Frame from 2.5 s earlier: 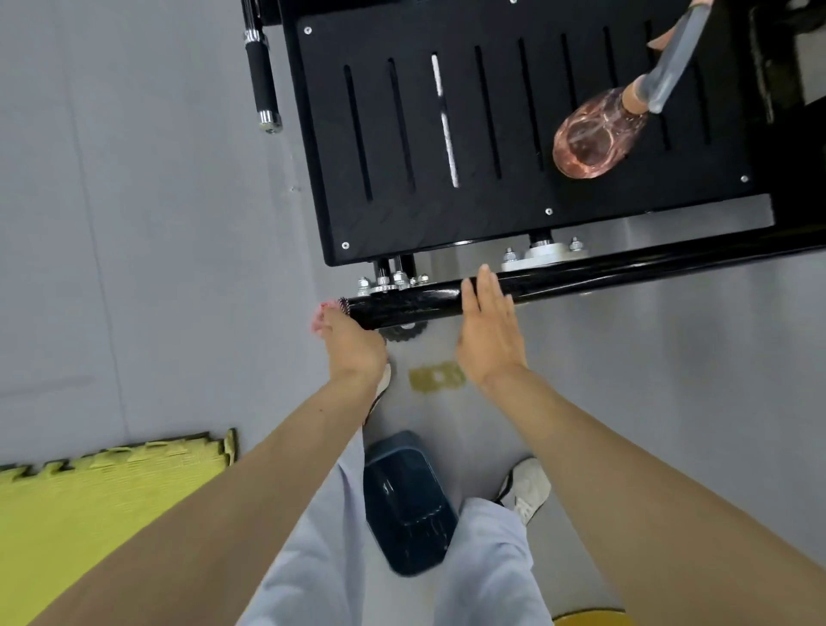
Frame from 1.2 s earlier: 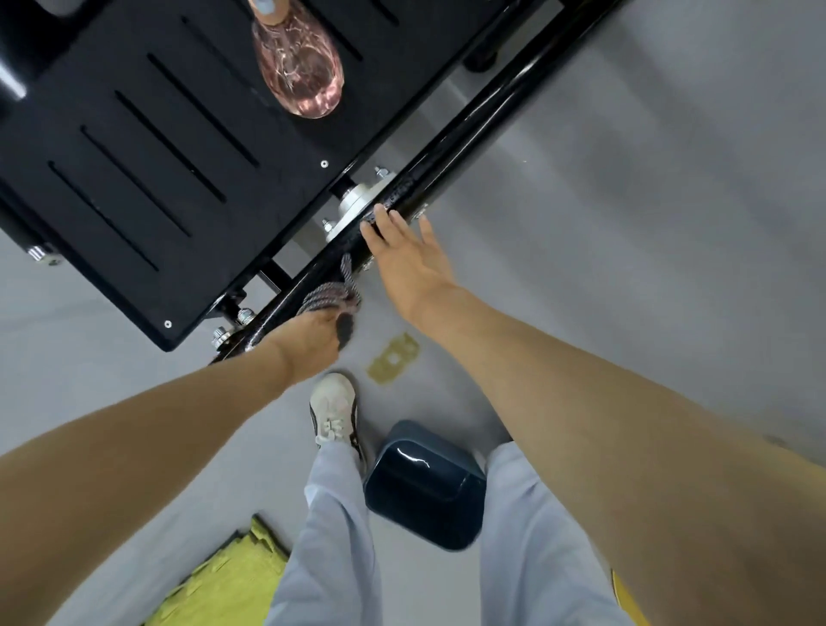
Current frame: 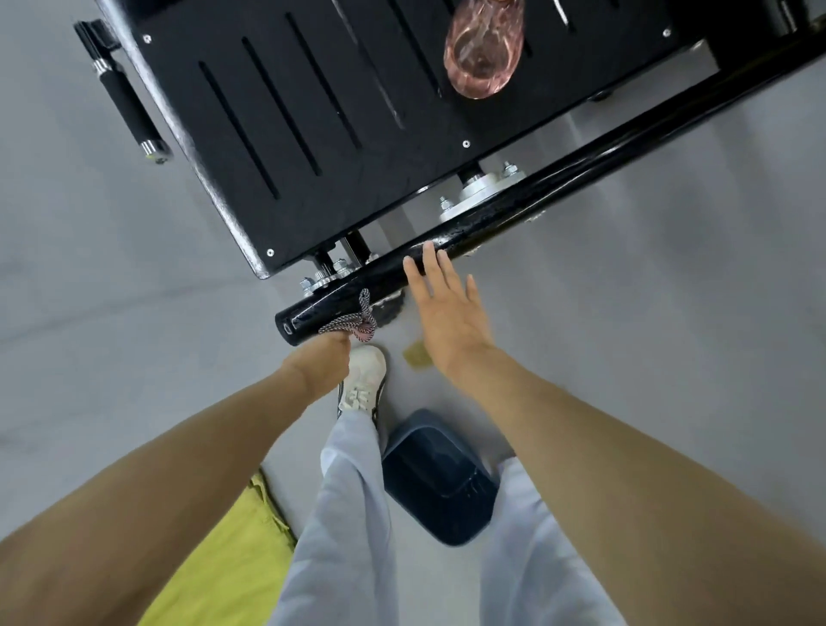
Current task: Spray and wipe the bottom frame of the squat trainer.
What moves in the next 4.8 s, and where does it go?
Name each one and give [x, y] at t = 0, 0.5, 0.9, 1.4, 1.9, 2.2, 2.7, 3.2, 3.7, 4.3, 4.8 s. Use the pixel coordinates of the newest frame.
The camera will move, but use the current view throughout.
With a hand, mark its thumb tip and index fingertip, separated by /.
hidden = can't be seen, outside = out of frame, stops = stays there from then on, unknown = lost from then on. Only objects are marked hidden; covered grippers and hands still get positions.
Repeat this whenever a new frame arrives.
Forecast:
pink spray bottle with grey nozzle: [485, 44] [485, 44] [485, 44] [485, 44] [485, 44] [485, 44] [508, 8] outside hidden hidden hidden
pink cleaning cloth: [352, 323] [293, 333] [284, 297] [281, 335] [299, 264] [379, 160] [538, 132] [572, 56] hidden hidden hidden
left hand: [321, 359]/[323, 350] [282, 379]/[289, 372] [282, 337]/[278, 290] [276, 317]/[294, 306] [271, 277]/[293, 250] [358, 170]/[379, 140] outside outside unknown
right hand: [452, 327]/[413, 249] [448, 327]/[413, 248] [432, 307]/[414, 247] [435, 302]/[409, 250] [424, 303]/[407, 250] [421, 175]/[394, 182] [533, 117]/[553, 122] outside/[553, 33] unknown

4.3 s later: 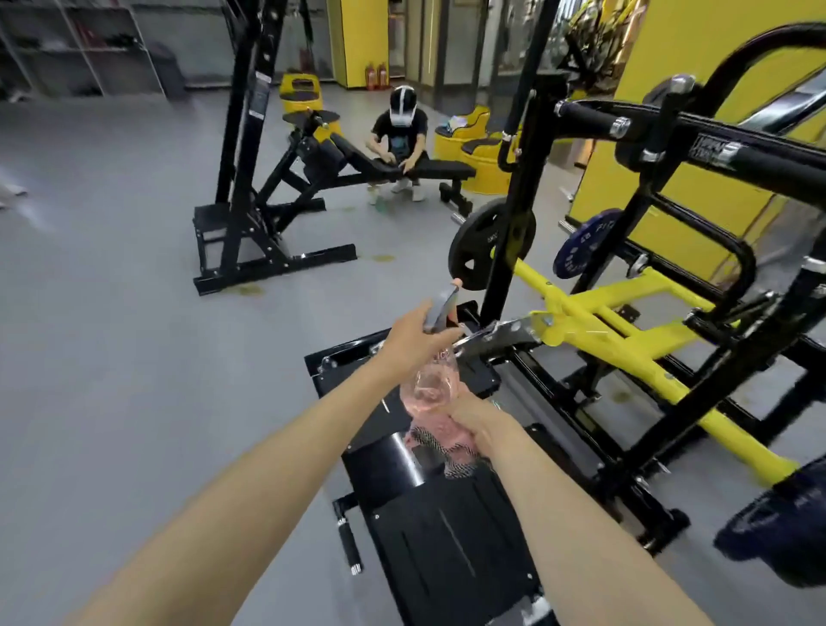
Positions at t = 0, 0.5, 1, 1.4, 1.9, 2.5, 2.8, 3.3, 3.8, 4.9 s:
pink spray bottle with grey nozzle: [431, 374] [307, 349] [299, 306] [275, 259] [296, 229] [370, 233] [401, 247] [424, 287] [431, 301] [369, 303]
pink cleaning cloth: [444, 439] [317, 405] [301, 345] [276, 282] [296, 256] [364, 251] [372, 269] [384, 300] [382, 310] [344, 311]
left hand: [459, 331]/[449, 330] [330, 316]/[322, 300] [309, 271]/[318, 265] [287, 230]/[297, 226] [305, 209]/[316, 209] [384, 216]/[389, 217] [416, 235]/[424, 239] [436, 280]/[441, 281] [441, 294]/[448, 299] [380, 305]/[382, 308]
right hand: [411, 414]/[420, 388] [292, 380]/[297, 354] [288, 323]/[293, 318] [267, 269]/[272, 273] [296, 239]/[301, 251] [372, 242]/[373, 248] [386, 266]/[387, 271] [397, 304]/[414, 312] [394, 314]/[410, 324] [356, 316]/[366, 327]

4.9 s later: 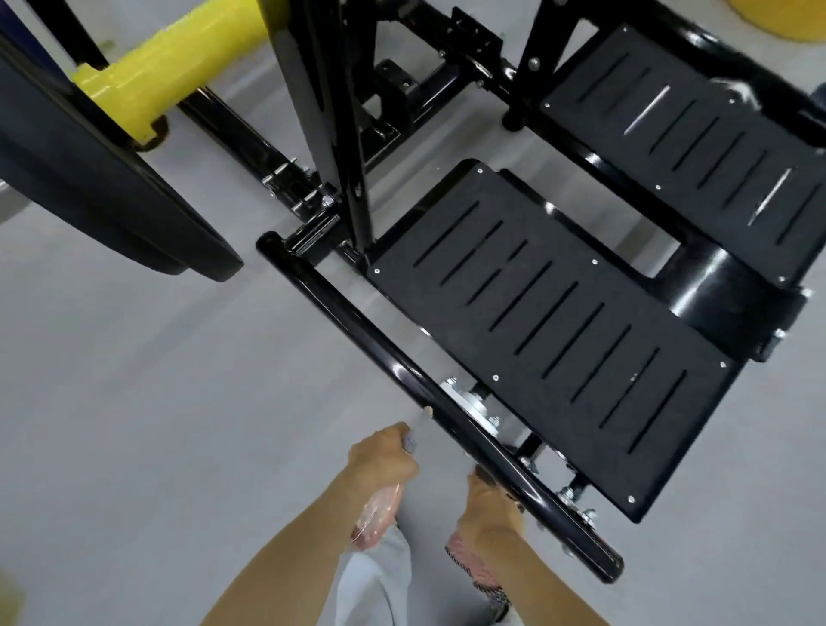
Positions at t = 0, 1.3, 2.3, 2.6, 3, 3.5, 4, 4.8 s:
pink spray bottle with grey nozzle: [378, 510] [635, 493] [667, 452] stops
pink cleaning cloth: [472, 563] outside [683, 625] [639, 599] [583, 502] [543, 504] [575, 538] [517, 474]
left hand: [403, 463]/[410, 448] [683, 495]/[666, 466] [718, 566]/[657, 541] [638, 593]/[627, 577] [572, 530]/[577, 498] [519, 553]/[556, 514] [558, 572]/[564, 537] [527, 499]/[548, 474]
right hand: [473, 511]/[475, 467] outside [696, 612]/[684, 599] [665, 607]/[660, 596] [636, 599]/[629, 571] [633, 598]/[622, 570] [642, 612]/[631, 579] [636, 598]/[616, 548]

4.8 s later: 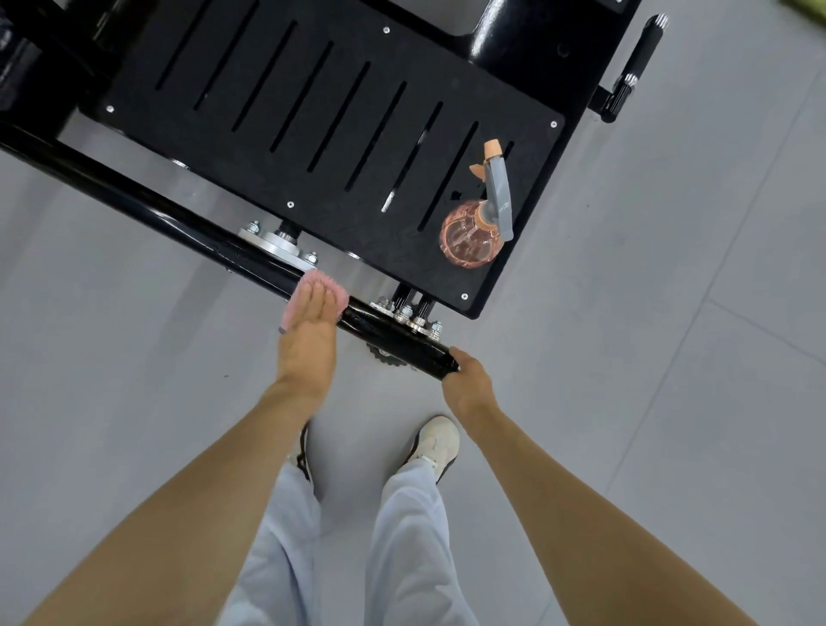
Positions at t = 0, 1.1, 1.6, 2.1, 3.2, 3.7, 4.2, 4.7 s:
pink cleaning cloth: [318, 297] [391, 333] [434, 359] [441, 370] [444, 400] [438, 386] [400, 375] [382, 319]
left hand: [335, 320]/[358, 289] [377, 363]/[412, 317] [453, 376]/[452, 375] [430, 400]/[425, 393] [414, 381]/[427, 372] [411, 372]/[419, 357] [381, 367]/[384, 360] [413, 328]/[432, 307]
right hand: [459, 382]/[449, 346] [472, 391]/[456, 376] [508, 394]/[493, 400] [510, 391]/[485, 397] [430, 366]/[457, 354] [431, 365]/[459, 354] [434, 365]/[459, 348] [432, 361]/[446, 343]

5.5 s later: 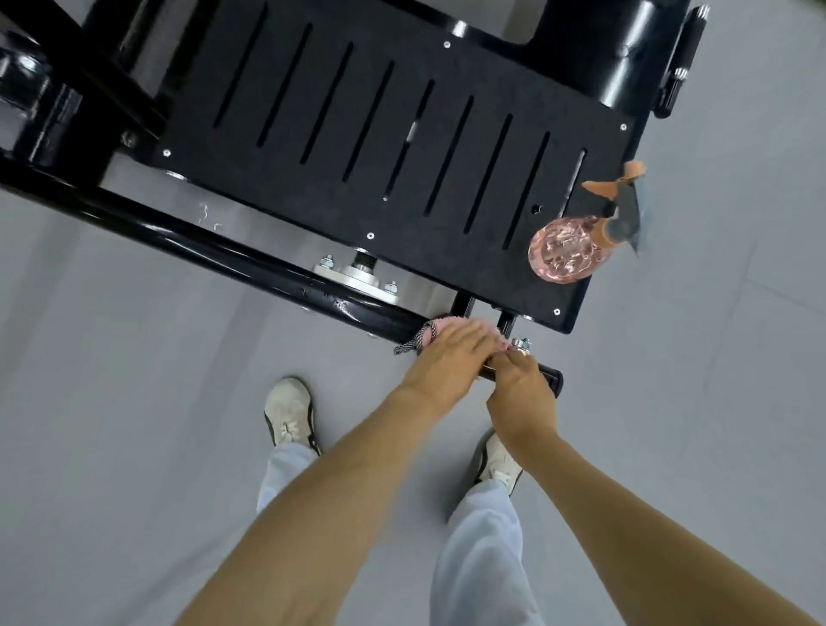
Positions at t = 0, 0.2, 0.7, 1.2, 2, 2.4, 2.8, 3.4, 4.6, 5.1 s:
pink cleaning cloth: [454, 332] [337, 292] [358, 296] [263, 265] [195, 239] [59, 190] [15, 170] [15, 121] outside outside
left hand: [467, 353]/[497, 320] [321, 317]/[363, 267] [346, 319]/[397, 289] [287, 286]/[313, 259] [194, 267]/[237, 242] [85, 225]/[81, 169] [32, 196]/[10, 138] [55, 128]/[13, 65] outside outside
right hand: [511, 387]/[495, 364] [466, 373]/[460, 339] [417, 350]/[441, 304] [398, 335]/[432, 311] [237, 277]/[271, 258] [243, 276]/[263, 252] [245, 276]/[263, 255] [250, 276]/[262, 257] [248, 277]/[256, 259] [236, 275]/[252, 260]

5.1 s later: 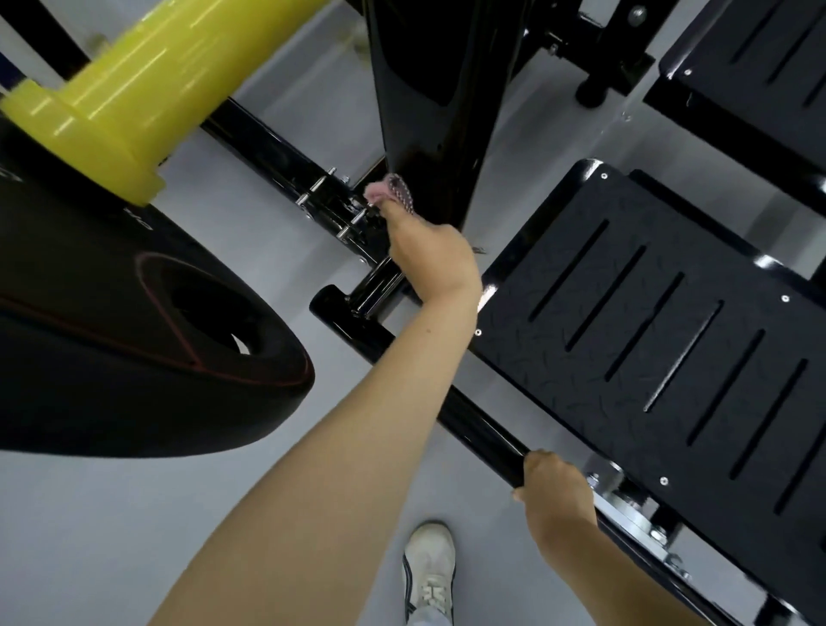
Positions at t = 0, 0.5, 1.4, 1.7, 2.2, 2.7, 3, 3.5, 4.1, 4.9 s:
pink cleaning cloth: [391, 195] [460, 250] [416, 269] [376, 315] [385, 319] [556, 432] [477, 287] [535, 249] [450, 354] [395, 404]
left hand: [420, 219]/[401, 193] [439, 290]/[449, 226] [399, 311]/[420, 295] [412, 348]/[415, 332] [437, 343]/[419, 343] [538, 411]/[539, 402] [465, 309]/[486, 281] [523, 268]/[543, 238] [439, 381]/[468, 347] [388, 410]/[394, 392]
right hand: [513, 480]/[526, 463] [527, 491]/[531, 466] [549, 496]/[545, 459] [539, 497]/[531, 460] [524, 488]/[543, 448] [547, 490]/[570, 453] [534, 487]/[543, 464] [540, 496]/[536, 472] [529, 487]/[539, 465] [523, 485]/[551, 471]

